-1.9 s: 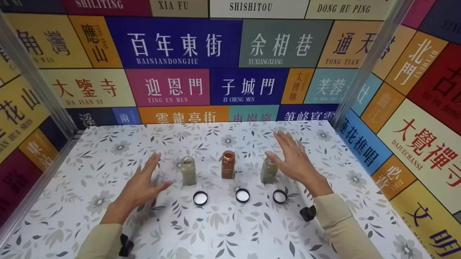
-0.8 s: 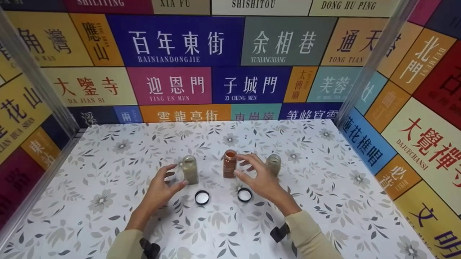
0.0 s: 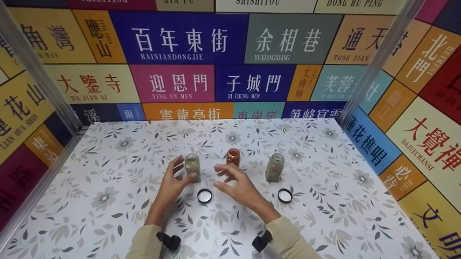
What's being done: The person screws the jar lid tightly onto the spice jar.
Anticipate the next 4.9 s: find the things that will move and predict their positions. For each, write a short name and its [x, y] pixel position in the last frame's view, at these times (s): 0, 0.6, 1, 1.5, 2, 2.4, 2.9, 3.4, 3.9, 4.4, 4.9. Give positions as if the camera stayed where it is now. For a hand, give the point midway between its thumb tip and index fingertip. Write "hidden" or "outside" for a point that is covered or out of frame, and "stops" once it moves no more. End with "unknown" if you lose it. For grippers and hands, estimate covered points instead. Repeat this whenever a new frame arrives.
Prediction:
black jar lid with white liner: [205, 196] [205, 196] [205, 196] [204, 196] [204, 196] [204, 197] [203, 190] [200, 186] [197, 174] [193, 171] [193, 160]
right hand: [219, 172] [208, 187] [205, 188] [204, 191] [205, 194] [206, 195] [203, 188] [203, 183] [199, 169] [195, 169] [195, 157]

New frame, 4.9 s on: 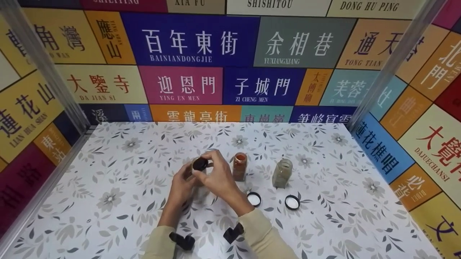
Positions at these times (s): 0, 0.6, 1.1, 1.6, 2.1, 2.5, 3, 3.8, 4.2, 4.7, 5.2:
right hand: [203, 161] [201, 154] [201, 154] [201, 157] [201, 159] [201, 160] [200, 161] [204, 152] [204, 155] [204, 157] [206, 152]

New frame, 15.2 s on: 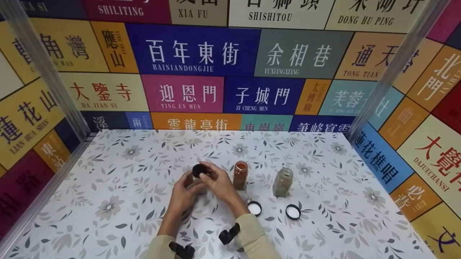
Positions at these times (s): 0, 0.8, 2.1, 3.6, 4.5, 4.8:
left hand: [205, 173] [204, 173] [204, 174] [204, 174] [192, 178] [204, 177]
right hand: [205, 165] [202, 164] [203, 163] [203, 163] [227, 150] [243, 149]

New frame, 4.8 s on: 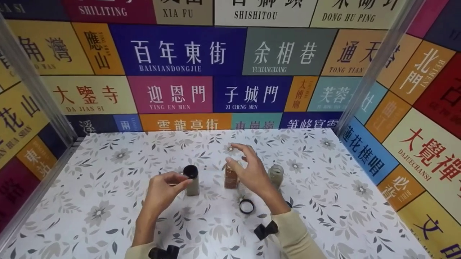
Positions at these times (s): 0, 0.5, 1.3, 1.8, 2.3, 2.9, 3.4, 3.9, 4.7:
black jar lid with white liner: [246, 206] [246, 206] [246, 206] [246, 205] [245, 205] [244, 197] [237, 180] [233, 163] [234, 159]
left hand: [195, 178] [219, 171] [235, 168] [237, 169] [239, 171] [239, 172] [235, 170] [238, 172] [238, 172]
right hand: [233, 148] [251, 153] [253, 180] [247, 197] [246, 203] [246, 196] [233, 179] [233, 155] [235, 157]

